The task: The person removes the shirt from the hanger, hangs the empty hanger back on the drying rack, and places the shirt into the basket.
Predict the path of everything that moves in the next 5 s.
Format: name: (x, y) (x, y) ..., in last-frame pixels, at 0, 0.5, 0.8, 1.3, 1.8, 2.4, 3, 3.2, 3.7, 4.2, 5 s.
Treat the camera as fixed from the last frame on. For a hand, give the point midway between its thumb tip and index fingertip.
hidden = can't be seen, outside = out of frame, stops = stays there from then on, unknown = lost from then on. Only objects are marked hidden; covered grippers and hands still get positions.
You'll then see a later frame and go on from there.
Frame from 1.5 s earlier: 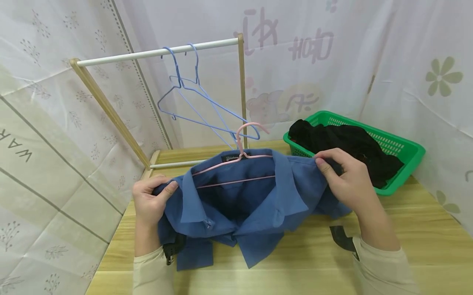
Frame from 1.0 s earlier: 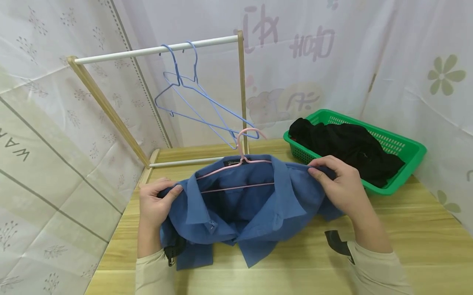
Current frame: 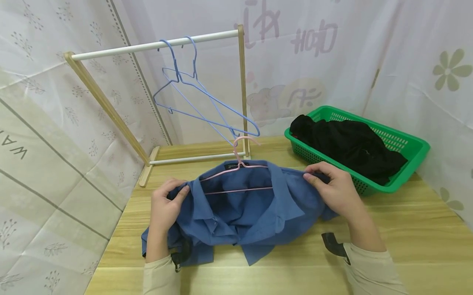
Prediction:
pink wire hanger: (241, 173) (250, 178) (251, 177) (251, 178) (249, 173) (251, 172) (262, 171) (262, 172) (265, 169) (268, 169) (273, 172)
left hand: (197, 185) (205, 187) (206, 187) (203, 186) (197, 187) (188, 185) (193, 183) (195, 181) (213, 179) (200, 183) (193, 184)
right hand: (314, 174) (300, 175) (296, 173) (295, 171) (308, 173) (310, 171) (302, 166) (300, 167) (304, 164) (306, 165) (310, 165)

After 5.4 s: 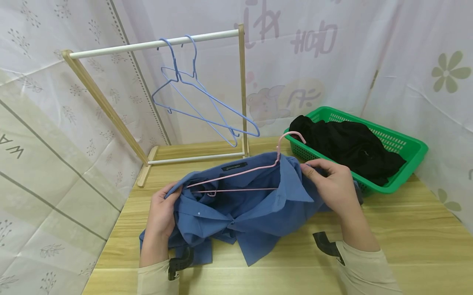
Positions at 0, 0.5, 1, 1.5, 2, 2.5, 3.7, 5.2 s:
pink wire hanger: (276, 171) (277, 169) (277, 170) (276, 171) (280, 166) (272, 166) (250, 178) (246, 183)
left hand: (190, 184) (187, 185) (190, 186) (195, 191) (199, 190) (222, 203) (247, 177) (244, 183)
right hand: (311, 166) (311, 165) (310, 165) (310, 165) (314, 162) (307, 162) (290, 169) (275, 175)

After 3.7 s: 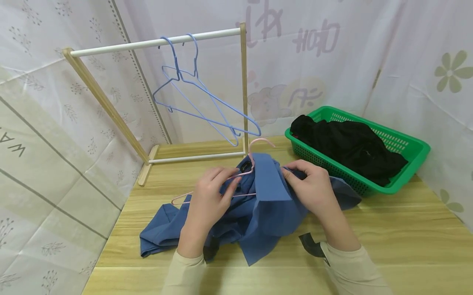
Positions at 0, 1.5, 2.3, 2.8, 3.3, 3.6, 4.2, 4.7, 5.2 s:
pink wire hanger: (251, 178) (247, 183) (239, 179) (235, 180) (225, 178) (217, 177) (202, 174) (195, 175) (181, 176)
left hand: (248, 177) (245, 183) (235, 180) (222, 184) (211, 185) (202, 184) (186, 184) (178, 186) (161, 186)
right hand: (292, 169) (276, 174) (283, 173) (287, 172) (290, 171) (293, 169) (298, 167) stops

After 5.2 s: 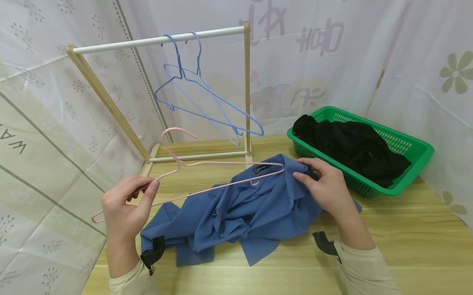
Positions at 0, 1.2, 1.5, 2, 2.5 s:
pink wire hanger: (183, 175) (163, 174) (157, 172) (129, 155) hidden
left hand: (163, 184) (141, 185) (134, 181) (102, 168) unknown
right hand: (304, 167) (291, 183) (293, 180) (295, 143) unknown

